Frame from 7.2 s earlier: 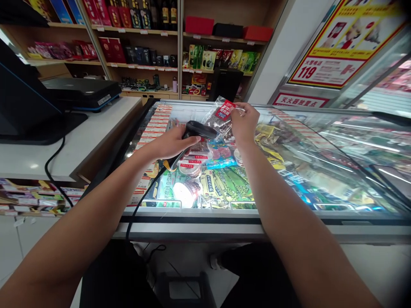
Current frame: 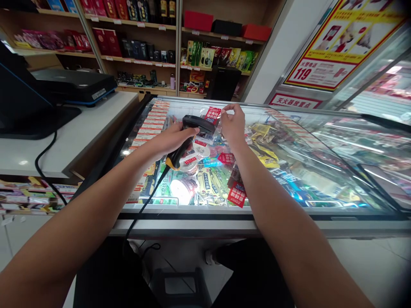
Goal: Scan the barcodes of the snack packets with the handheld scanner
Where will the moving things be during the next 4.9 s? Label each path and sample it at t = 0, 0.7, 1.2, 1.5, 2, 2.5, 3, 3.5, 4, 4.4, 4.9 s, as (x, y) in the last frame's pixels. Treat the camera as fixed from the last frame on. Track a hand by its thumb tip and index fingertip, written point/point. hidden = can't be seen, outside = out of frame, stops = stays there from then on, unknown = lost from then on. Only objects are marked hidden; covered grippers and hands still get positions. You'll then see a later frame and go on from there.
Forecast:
black and yellow handheld barcode scanner: (187, 139) (184, 137) (171, 124) (172, 123) (180, 135) (183, 137) (182, 136) (177, 135) (173, 134) (175, 135) (179, 130)
clear snack packet with red label: (210, 124) (218, 137) (214, 152) (211, 163) stops
clear snack packet with red label: hidden hidden (179, 142) (180, 142) (204, 120) (205, 120) (204, 120) (200, 138) (196, 150) stops
left hand: (199, 129)/(194, 138) (197, 127)/(191, 135) (180, 111)/(177, 120) (181, 110)/(179, 119) (194, 126)/(187, 133) (196, 127)/(191, 137) (194, 124)/(189, 135) (190, 129)/(184, 137) (179, 147)/(168, 136) (180, 147)/(170, 140) (189, 137)/(178, 130)
right hand: (221, 107)/(221, 109) (220, 109)/(220, 117) (174, 155)/(186, 139) (183, 135)/(185, 139) (214, 116)/(210, 118) (214, 115)/(212, 119) (214, 116)/(212, 118) (207, 126)/(205, 132) (207, 137)/(208, 141) (203, 142)/(207, 143) (193, 127)/(202, 140)

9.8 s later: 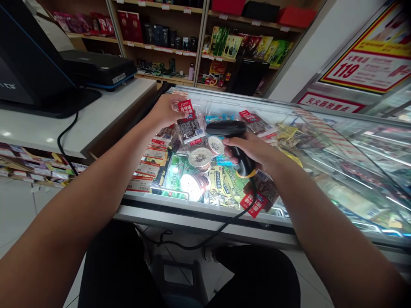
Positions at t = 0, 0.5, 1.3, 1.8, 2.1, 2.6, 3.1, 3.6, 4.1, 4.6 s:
black and yellow handheld barcode scanner: (236, 147) (237, 148) (239, 147) (239, 146) (257, 132) (313, 117) (284, 129) (260, 132) (271, 124) (266, 128)
clear snack packet with red label: (255, 124) (255, 124) (255, 124) (255, 124) (255, 124) (255, 124) (255, 124) (235, 127) (231, 124) (231, 124)
clear snack packet with red label: (261, 159) (261, 159) (261, 159) (261, 159) (261, 159) (261, 159) (261, 159) (240, 157) (238, 158) (228, 158)
clear snack packet with red label: (260, 194) (260, 194) (260, 194) (260, 194) (260, 194) (264, 192) (248, 174) (229, 167) (224, 165) (195, 152)
clear snack packet with red label: (189, 122) (187, 121) (169, 135) (169, 131) stops
left hand: (187, 116)/(189, 107) (185, 111)/(190, 103) (189, 129)/(176, 111) (188, 127)/(173, 120) (207, 136)/(196, 124) (249, 210)/(263, 191) (238, 189)/(250, 170) (216, 184)/(225, 163) (218, 168)/(229, 152) (199, 137)/(205, 129)
right hand: (220, 142)/(229, 148) (219, 143)/(228, 146) (222, 139)/(232, 146) (222, 141)/(229, 145) (244, 121)/(245, 127) (309, 100)/(304, 111) (280, 117)/(268, 123) (252, 120)/(244, 124) (266, 111)/(265, 117) (254, 120)/(253, 124)

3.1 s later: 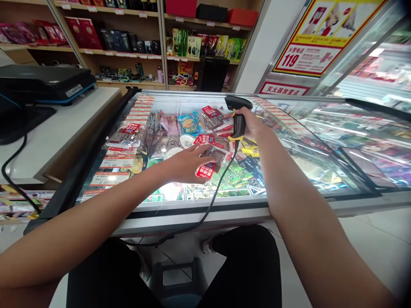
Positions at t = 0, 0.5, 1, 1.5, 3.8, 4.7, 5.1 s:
black and yellow handheld barcode scanner: (239, 119) (219, 125) (225, 117) (216, 121) (203, 138) (207, 128) (205, 128)
clear snack packet with red label: (214, 118) (192, 125) (177, 123) (177, 123) (177, 123) (166, 121) (158, 115)
clear snack packet with red label: (213, 143) (196, 151) (196, 152) (187, 153) stops
clear snack packet with red label: (211, 164) (194, 161) (188, 161) (158, 154) (130, 110) (110, 132) (110, 132)
left hand: (208, 180)/(216, 161) (187, 179)/(194, 159) (187, 164)/(195, 148) (163, 139)/(169, 131) (135, 98)/(134, 107) (168, 127)/(170, 129) (168, 127)/(166, 121)
right hand: (233, 110)/(226, 116) (210, 115)/(205, 120) (218, 106)/(219, 112) (204, 116)/(206, 120) (186, 134)/(194, 137) (193, 119)/(189, 118) (191, 120)/(185, 120)

